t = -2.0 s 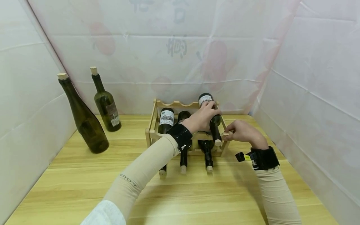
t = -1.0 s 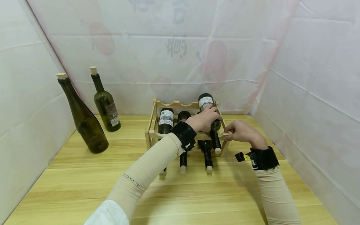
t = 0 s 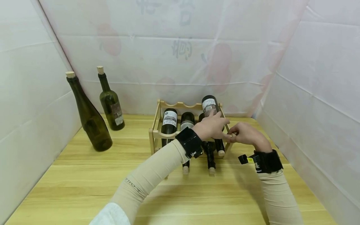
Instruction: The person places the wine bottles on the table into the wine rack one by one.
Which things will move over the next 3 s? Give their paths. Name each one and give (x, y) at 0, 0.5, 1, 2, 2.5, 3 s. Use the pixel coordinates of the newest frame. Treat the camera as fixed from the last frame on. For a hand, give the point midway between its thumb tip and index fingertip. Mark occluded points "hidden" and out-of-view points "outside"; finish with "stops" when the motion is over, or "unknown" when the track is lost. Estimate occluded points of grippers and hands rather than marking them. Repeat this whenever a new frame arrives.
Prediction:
left hand: (234, 132) (229, 132) (225, 132) (220, 126) (221, 127) (219, 123)

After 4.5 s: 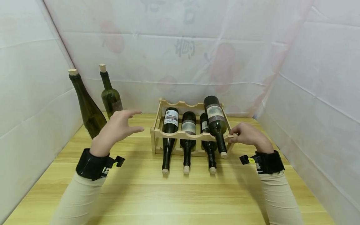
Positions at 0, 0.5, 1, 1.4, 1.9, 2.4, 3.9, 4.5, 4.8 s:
tall tapered green wine bottle: (92, 116) (92, 116) (92, 116) (92, 116) (93, 115) (93, 115) (100, 108) (114, 93) (124, 85)
left hand: (143, 120) (112, 117) (86, 108) (85, 106) (91, 110) (91, 111) (102, 109) (119, 97) (130, 90)

